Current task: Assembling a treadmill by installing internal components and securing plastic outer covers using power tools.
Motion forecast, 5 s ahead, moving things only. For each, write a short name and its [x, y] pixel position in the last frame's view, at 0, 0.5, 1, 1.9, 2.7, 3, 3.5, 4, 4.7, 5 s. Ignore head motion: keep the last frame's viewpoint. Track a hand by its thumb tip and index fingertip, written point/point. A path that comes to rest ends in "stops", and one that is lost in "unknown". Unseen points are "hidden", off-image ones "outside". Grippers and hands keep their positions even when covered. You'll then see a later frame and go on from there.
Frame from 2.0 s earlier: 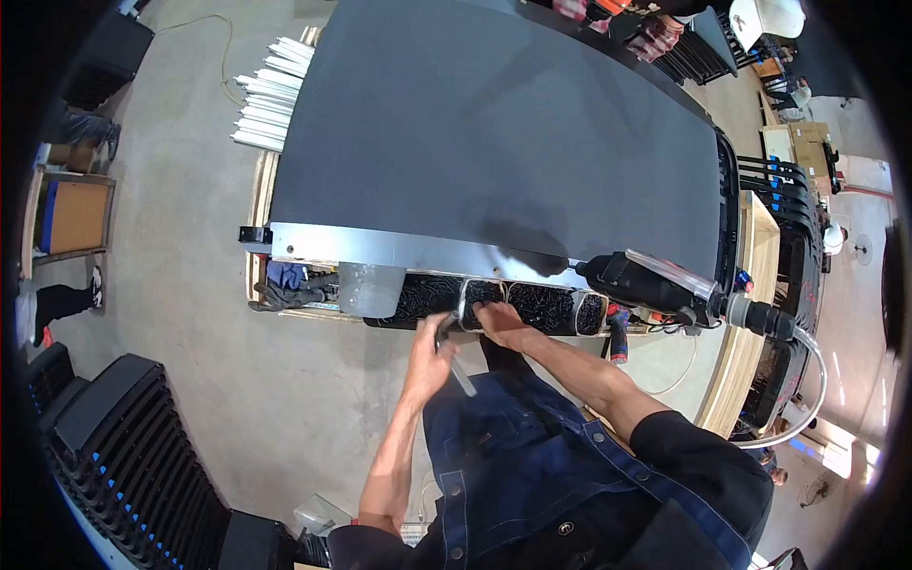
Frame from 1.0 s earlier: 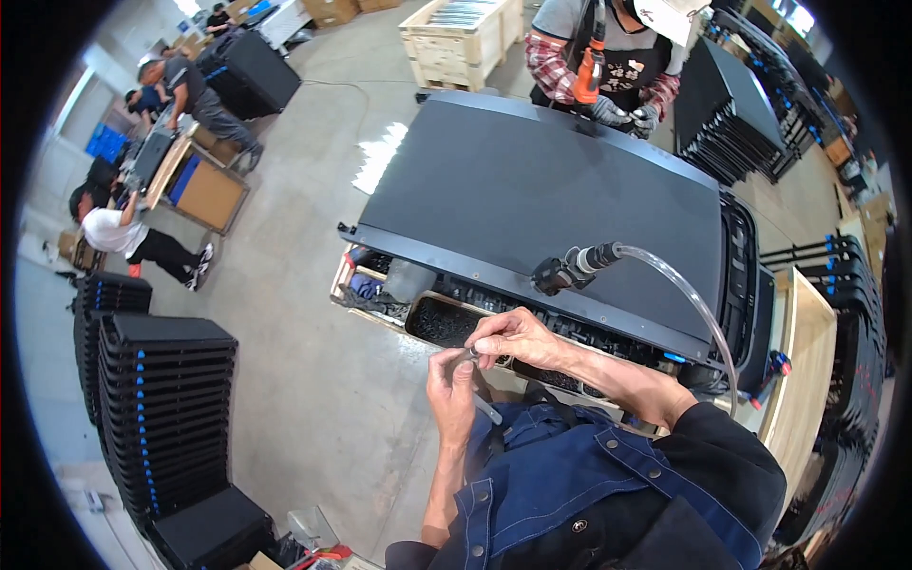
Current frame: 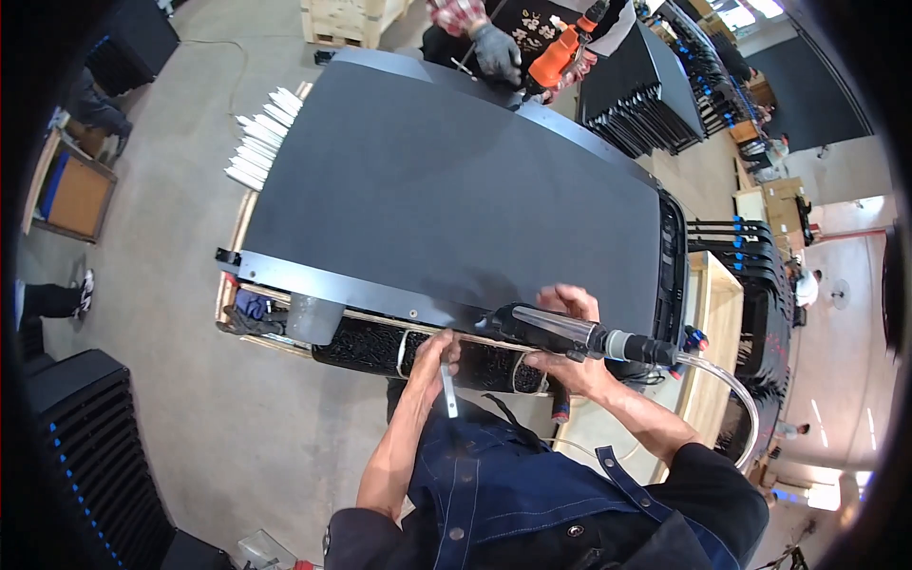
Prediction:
black pneumatic driver with clear hose: [559, 331] [545, 302] [536, 305] [531, 308] [528, 308] [524, 310] [519, 325] [515, 324] stops
flat silver wrench: [449, 388] [452, 359] [441, 356] [451, 357] [454, 356] [454, 356] [452, 364] [444, 369] [452, 368] [464, 365]
left hand: [448, 332]/[453, 340] [475, 312]/[475, 318] [468, 300]/[471, 302] [481, 308]/[480, 307] [479, 307]/[475, 302] [477, 312]/[474, 306] [479, 309]/[475, 298] [480, 307]/[475, 305] [478, 302]/[482, 304] [472, 303]/[480, 304]
right hand: [534, 334]/[555, 291] [509, 317]/[538, 275] [506, 319]/[536, 275] [507, 318]/[537, 271] [505, 327]/[530, 290] [504, 326]/[525, 296] [508, 333]/[531, 294] [509, 326]/[528, 284] [508, 338]/[526, 297] [503, 334]/[521, 296]

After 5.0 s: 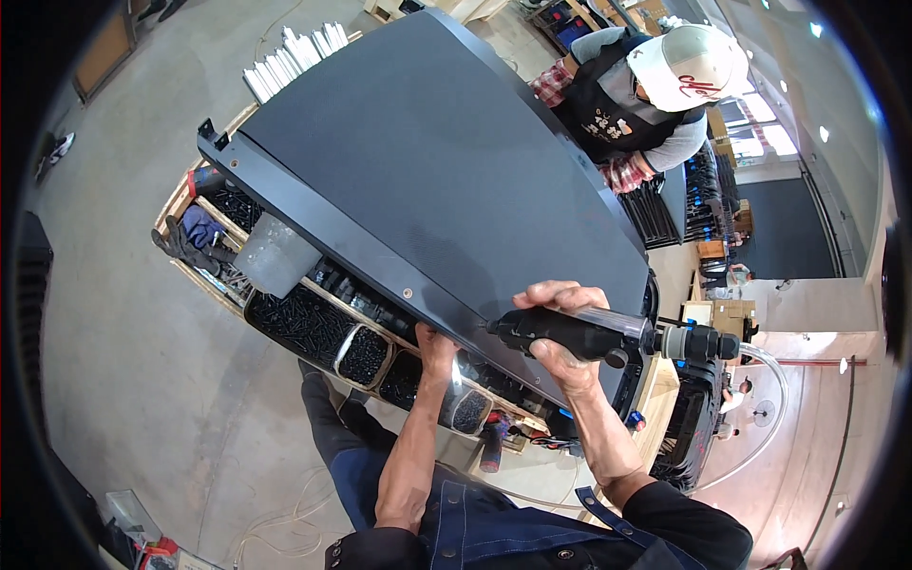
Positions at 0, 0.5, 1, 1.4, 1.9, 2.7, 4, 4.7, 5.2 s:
black pneumatic driver with clear hose: [581, 333] [586, 323] [582, 344] [604, 445] [589, 515] [570, 447] stops
flat silver wrench: [456, 375] [447, 374] [307, 323] stops
orange pneumatic screwdriver: hidden hidden hidden hidden hidden hidden [548, 456] [560, 513] [582, 524]
left hand: [454, 313]/[460, 319] [444, 326]/[447, 320] [396, 328]/[393, 326] [414, 304]/[429, 318] [381, 314]/[388, 322] [405, 437]/[392, 432] [407, 395]/[399, 368] [406, 388]/[407, 380] [414, 395]/[413, 382]
right hand: [532, 346]/[563, 308] [543, 338]/[570, 273] [531, 332]/[570, 298] [564, 443]/[587, 428] [582, 502]/[579, 512] [561, 444]/[566, 443] [543, 452]/[544, 448] [589, 516]/[570, 507] [607, 516]/[589, 512]

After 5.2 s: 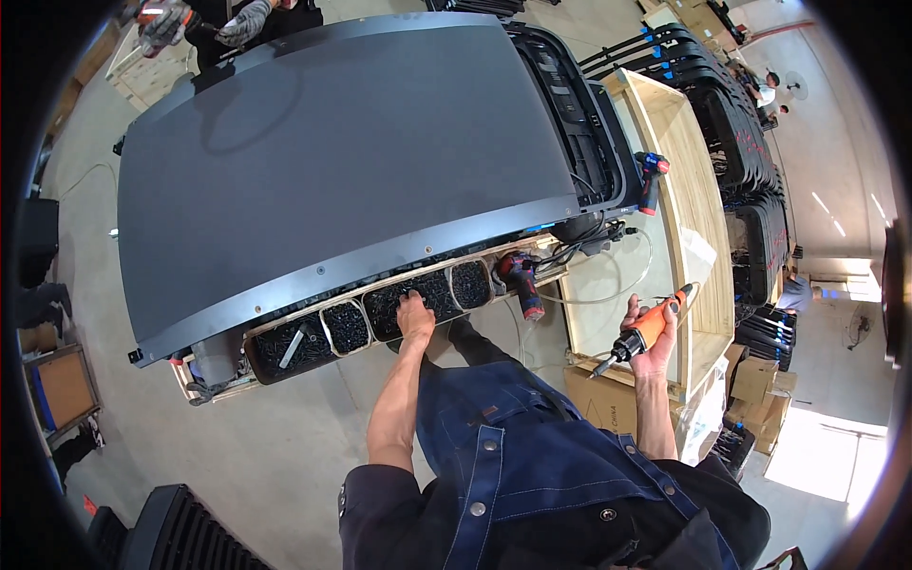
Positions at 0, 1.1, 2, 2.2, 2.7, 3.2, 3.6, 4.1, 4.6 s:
orange pneumatic screwdriver: [648, 329] [619, 291] [645, 190] [631, 185] [639, 182] [662, 186] [654, 206] [560, 208] [485, 226]
left hand: [427, 307]/[418, 298] [477, 314]/[487, 315] [549, 217]/[566, 226] [551, 229]/[568, 246] [565, 267]/[573, 273] [527, 259]/[535, 258] [514, 267]/[524, 260] [429, 244]/[449, 256] [447, 306]/[448, 287]
right hand: [670, 306]/[647, 311] [623, 276]/[622, 250] [617, 198]/[625, 168] [606, 201]/[610, 173] [604, 191]/[611, 163] [636, 193]/[636, 159] [648, 207]/[639, 174] [522, 221]/[535, 172] [437, 247]/[440, 207]

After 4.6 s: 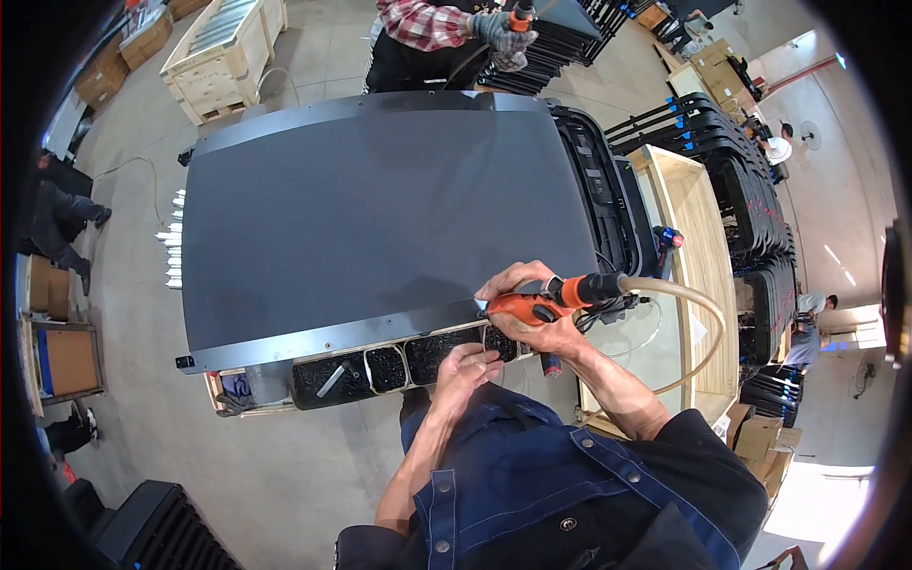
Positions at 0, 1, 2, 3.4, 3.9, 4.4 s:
orange pneumatic screwdriver: [533, 306] [555, 314] [313, 352] [487, 311] [392, 313] [170, 362]
left hand: [484, 361]/[484, 345] [428, 371]/[436, 364] [395, 347]/[412, 354] [403, 390]/[407, 378] [330, 394]/[328, 387] [218, 359]/[225, 346]
right hand: [494, 318]/[502, 289] [543, 324]/[540, 281] [301, 371]/[280, 347] [475, 322]/[466, 276] [375, 314]/[375, 273] [168, 383]/[152, 347]

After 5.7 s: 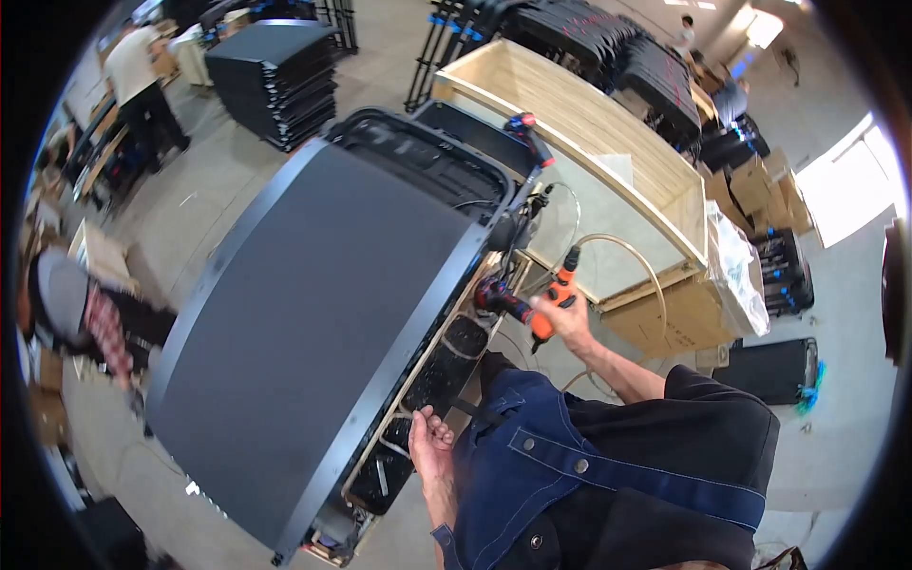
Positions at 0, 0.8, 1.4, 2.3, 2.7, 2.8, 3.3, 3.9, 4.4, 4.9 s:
orange pneumatic screwdriver: [554, 302] [533, 229] [519, 243] hidden hidden hidden hidden hidden hidden hidden
steel roller with black pulley: hidden hidden hidden [511, 93] [491, 100] [495, 90] [493, 109] [550, 85] [609, 117] [573, 71]
left hand: [413, 415]/[430, 410] [495, 345]/[502, 345] [572, 323]/[576, 322] [499, 105]/[493, 105] [500, 104]/[496, 101] [498, 105]/[494, 102] [500, 101]/[497, 101] [509, 97]/[503, 91] [630, 137]/[614, 126] [574, 166]/[569, 183]
right hand: [530, 307]/[543, 288] [532, 236]/[528, 223] [520, 272]/[516, 264] [479, 164]/[479, 172] [467, 156]/[469, 162] [473, 148]/[472, 153] [459, 165]/[461, 173] [558, 141]/[554, 145] [617, 110]/[603, 119] [455, 187]/[443, 182]

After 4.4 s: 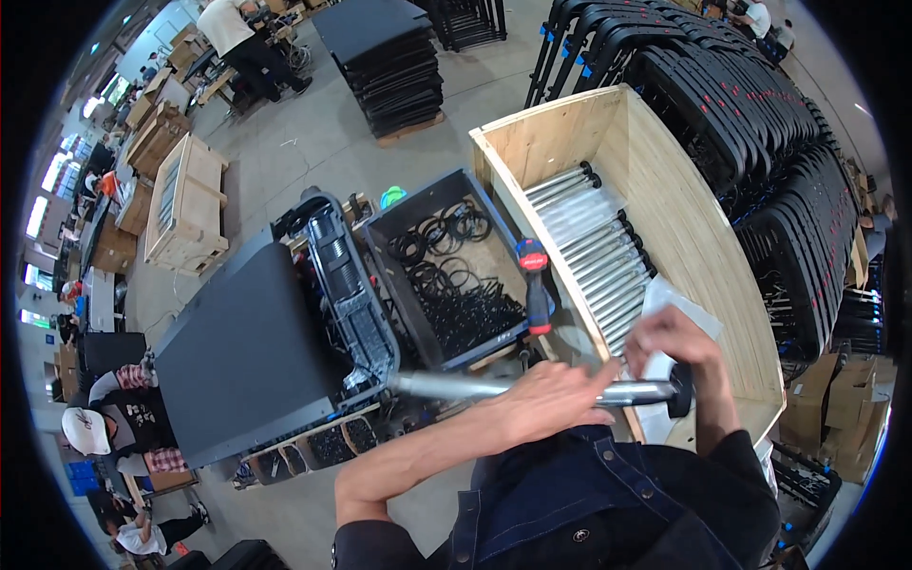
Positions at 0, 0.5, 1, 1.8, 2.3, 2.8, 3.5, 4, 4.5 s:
steel roller with black pulley: [539, 390] [364, 353] [363, 337] [377, 445] [222, 249] [209, 201] [176, 247] [185, 224] [216, 200]
black rubber drive belt: hidden [432, 284] [430, 275] [439, 385] [351, 204] [305, 171] hidden hidden hidden
left hand: [599, 412]/[604, 369] [416, 424]/[441, 418] [432, 381]/[439, 375] [435, 403]/[420, 376] [313, 227]/[302, 224] [253, 257]/[249, 252] [343, 416]/[342, 415] [350, 412]/[351, 415] [358, 399]/[357, 402]
right hand: [637, 343]/[617, 333] [439, 289]/[434, 276] [440, 282]/[439, 279] [452, 403]/[465, 387] [332, 206]/[350, 198] [282, 170]/[309, 168] [230, 247]/[252, 240] [261, 222]/[290, 220] [298, 211]/[320, 217]

